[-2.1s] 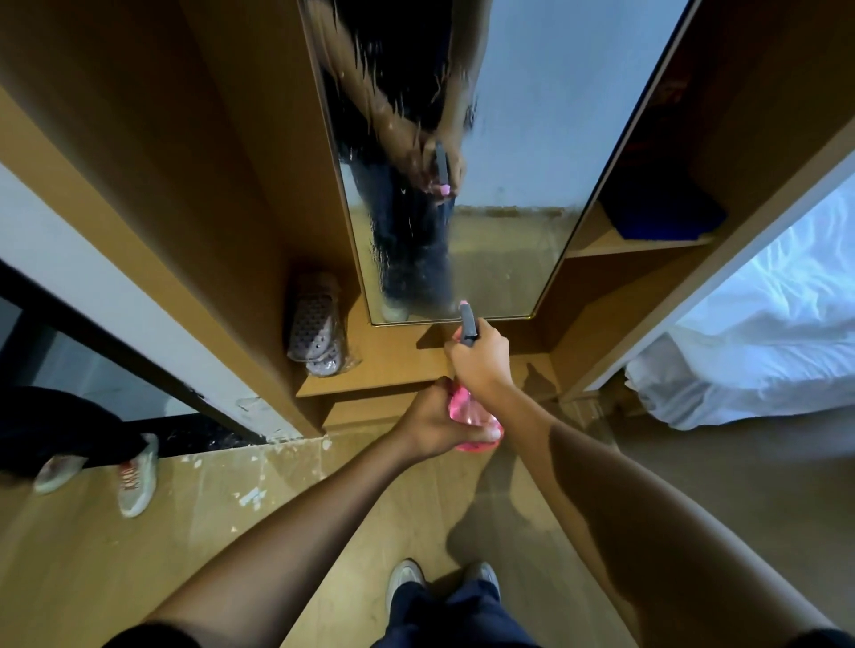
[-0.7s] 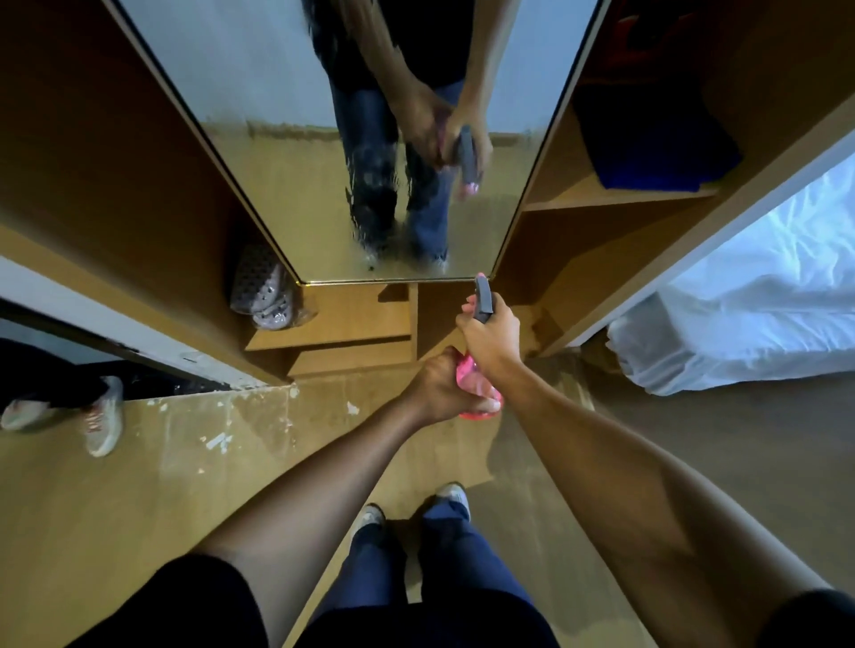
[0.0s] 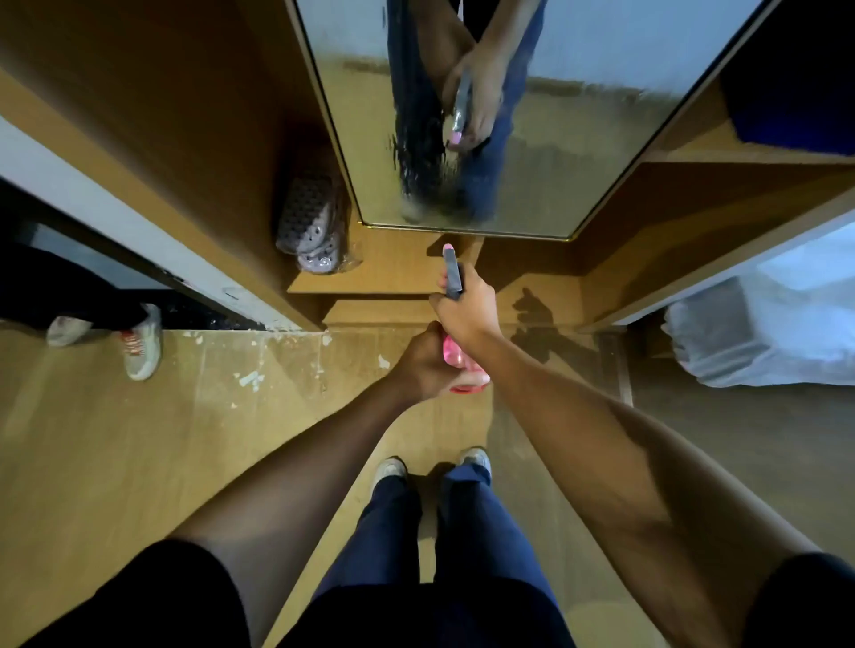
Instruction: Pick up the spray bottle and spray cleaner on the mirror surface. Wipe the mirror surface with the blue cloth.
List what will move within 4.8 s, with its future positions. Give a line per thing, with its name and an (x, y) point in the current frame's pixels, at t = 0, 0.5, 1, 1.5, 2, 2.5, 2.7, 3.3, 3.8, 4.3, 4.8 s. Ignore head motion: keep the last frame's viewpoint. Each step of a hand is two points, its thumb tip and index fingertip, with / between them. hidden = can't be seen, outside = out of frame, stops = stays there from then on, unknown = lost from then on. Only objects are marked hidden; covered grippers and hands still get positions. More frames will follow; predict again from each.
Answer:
pink spray bottle: (461, 350) (414, 359) (459, 379) (525, 354) (769, 342) outside outside outside (793, 19) (759, 19) (758, 18)
left hand: (491, 382)/(471, 331) (430, 388)/(420, 348) (470, 411)/(473, 369) (540, 409)/(524, 363) (712, 417)/(717, 312) outside outside (810, 128)/(782, 96) (756, 94)/(699, 42) (742, 91)/(681, 60) (825, 50)/(827, 4)
right hand: (435, 297)/(441, 275) (397, 304)/(405, 286) (461, 317)/(468, 304) (518, 292)/(538, 278) (762, 275)/(788, 224) outside outside (842, 10)/(829, 25) (784, 12)/(769, 3) (769, 29)/outside (843, 48)/(826, 27)

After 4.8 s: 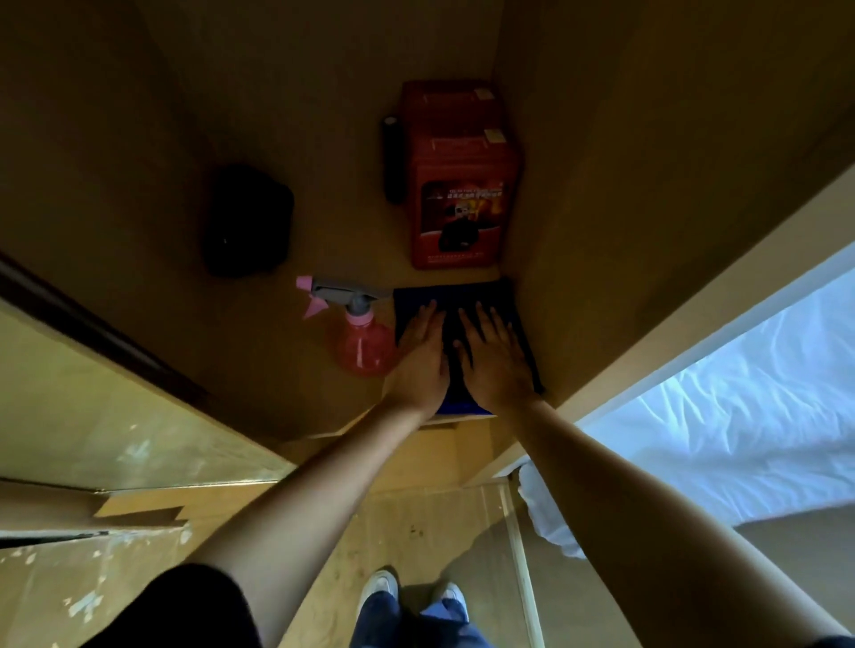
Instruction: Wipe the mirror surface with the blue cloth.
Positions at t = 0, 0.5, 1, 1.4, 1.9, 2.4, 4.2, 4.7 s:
blue cloth: (462, 345) (462, 353) (464, 385) (463, 390) (467, 415) (444, 431) hidden hidden
left hand: (441, 341)/(439, 303) (443, 358)/(434, 322) (447, 398)/(439, 360) (415, 429)/(397, 446) (425, 458)/(432, 431) (464, 448)/(467, 432) unknown
right hand: (458, 337)/(462, 305) (459, 353)/(463, 315) (462, 385)/(469, 345) (446, 377)/(455, 339) (421, 407)/(430, 363) (440, 395)/(429, 371) unknown

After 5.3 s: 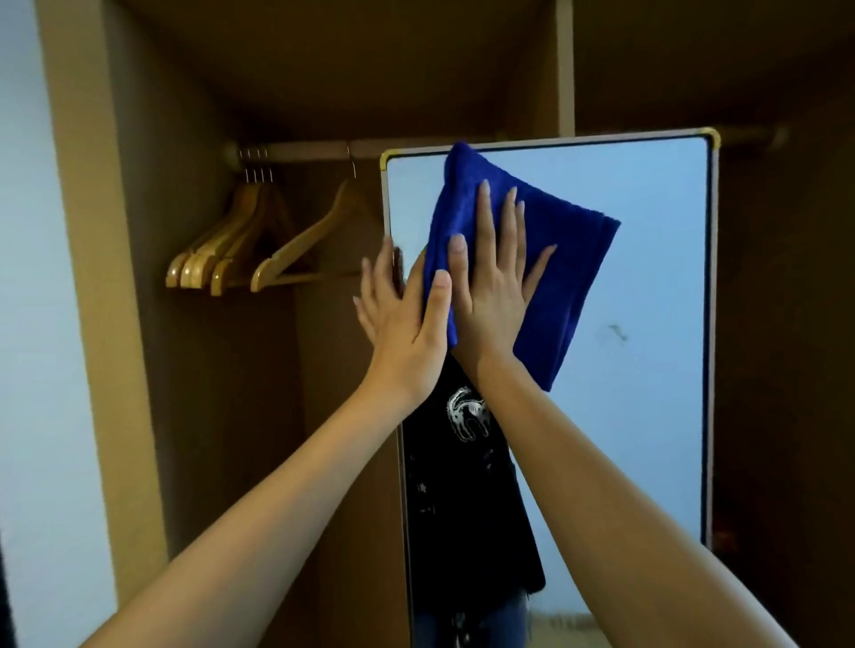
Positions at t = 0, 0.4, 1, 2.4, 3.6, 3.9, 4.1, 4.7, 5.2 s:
blue cloth: (518, 261) (501, 278) (489, 246) (590, 230) (506, 293) (583, 308) (655, 309) (641, 236) (496, 247)
left hand: (446, 275)/(435, 230) (428, 271)/(378, 249) (423, 278)/(387, 249) (417, 270)/(389, 263) (397, 273)/(419, 279) (400, 277)/(404, 273) (401, 279)/(407, 287) (402, 284)/(420, 298) (401, 278)/(426, 299)
right hand: (456, 240)/(485, 190) (430, 265)/(452, 205) (415, 244)/(430, 182) (519, 220)/(535, 159) (437, 297)/(446, 235) (517, 301)/(528, 245) (587, 290)/(609, 236) (571, 206)/(602, 152) (423, 254)/(429, 189)

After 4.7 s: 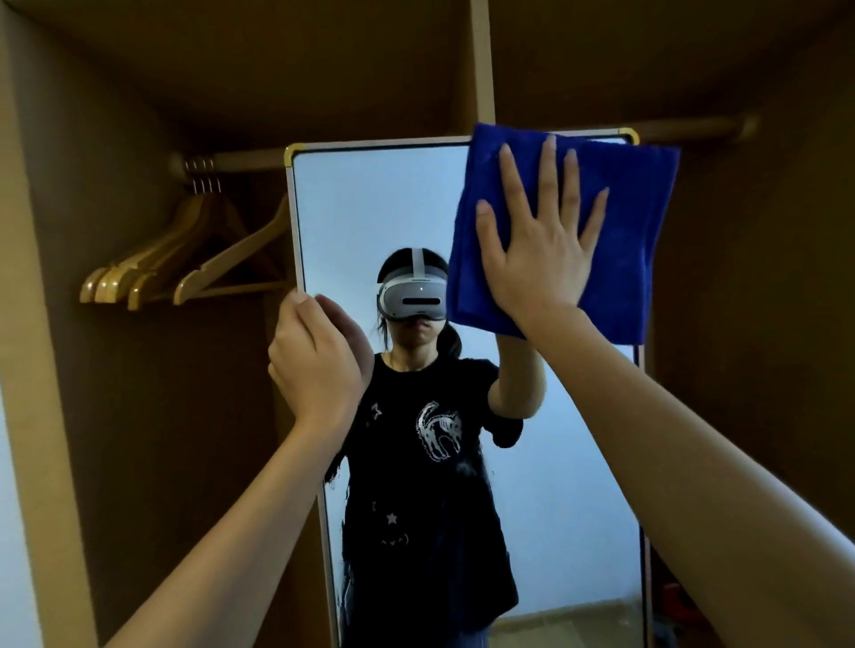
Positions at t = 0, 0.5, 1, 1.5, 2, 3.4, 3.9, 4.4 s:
blue cloth: (561, 235) (409, 251) (531, 228) (608, 313) (570, 495) (398, 395) (413, 571) (401, 444)
left hand: (298, 292)/(329, 306) (293, 286)/(334, 307) (304, 290)/(313, 287) (314, 371)/(319, 364) (319, 406)/(329, 405) (282, 406)/(312, 385) (288, 402)/(328, 401) (278, 399)/(331, 431)
right hand: (484, 205)/(515, 147) (326, 260)/(331, 192) (456, 223)/(464, 161) (538, 294)/(561, 238) (498, 475)/(519, 420) (328, 397)/(335, 339) (341, 575)/(346, 515) (337, 444)/(350, 383)

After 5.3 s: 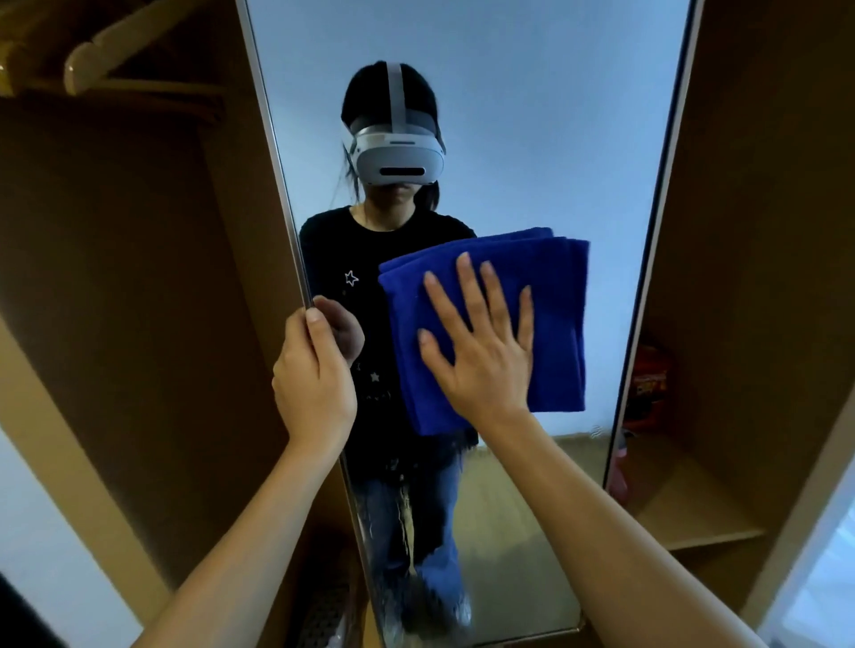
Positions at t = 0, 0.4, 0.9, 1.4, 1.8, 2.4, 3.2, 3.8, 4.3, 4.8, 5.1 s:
blue cloth: (486, 330) (602, 338) (627, 227) (591, 425) (606, 341) (590, 419) (527, 419) (443, 475) (427, 520) (428, 452) (426, 451)
left hand: (312, 312)/(331, 316) (317, 315)/(312, 308) (317, 321)/(317, 318) (315, 360)/(328, 353) (327, 383)/(329, 374) (332, 400)/(336, 392) (333, 448)/(350, 444) (321, 448)/(353, 454) (310, 440)/(351, 442) (315, 451)/(348, 471) (325, 489)/(361, 481)
right hand: (427, 327)/(438, 269) (544, 322)/(570, 266) (562, 204)/(592, 142) (534, 422)/(551, 374) (543, 326)/(565, 277) (530, 413)/(547, 365) (463, 422)/(474, 376) (393, 497)/(387, 452) (379, 544)/(370, 505) (370, 467)/(377, 417) (369, 464)/(378, 416)

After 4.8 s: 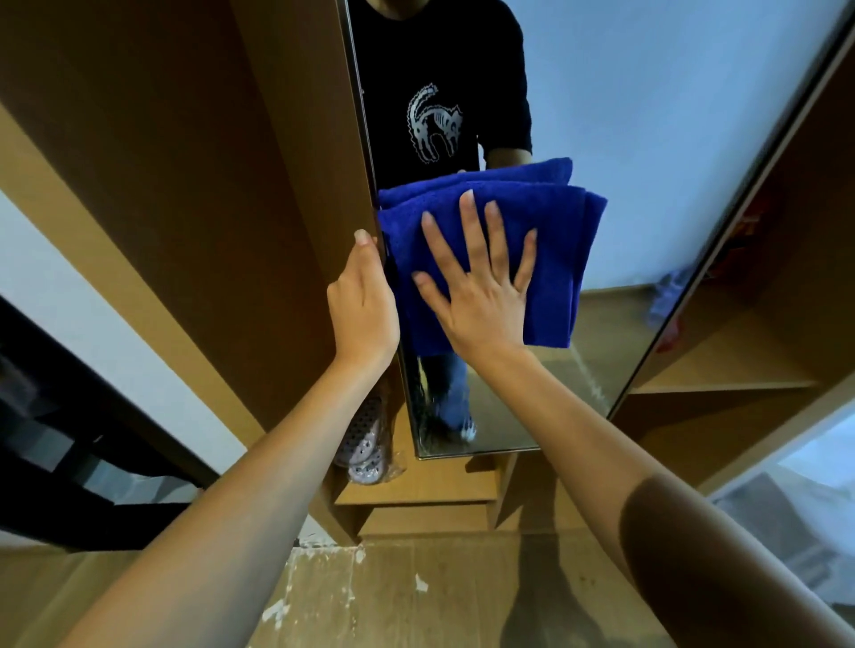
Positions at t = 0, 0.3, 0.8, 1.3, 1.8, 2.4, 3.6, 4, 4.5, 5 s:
blue cloth: (489, 259) (487, 258) (463, 386) (470, 369) (488, 397) (585, 411) (593, 426) (572, 446) (461, 448) (499, 450)
left hand: (360, 242)/(395, 273) (370, 291)/(408, 288) (361, 308)/(398, 298) (382, 352)/(411, 356) (418, 390)/(424, 378) (437, 397)/(410, 366) (427, 427)/(406, 395) (421, 425)/(407, 393) (416, 436)/(412, 395) (410, 426)/(405, 393)
right hand: (420, 272)/(432, 212) (419, 270)/(432, 211) (416, 395)/(420, 362) (416, 366)/(429, 331) (445, 393)/(454, 366) (548, 389)/(578, 363) (559, 405)/(586, 384) (543, 425)/(570, 407) (415, 442)/(432, 424) (462, 446)/(470, 427)

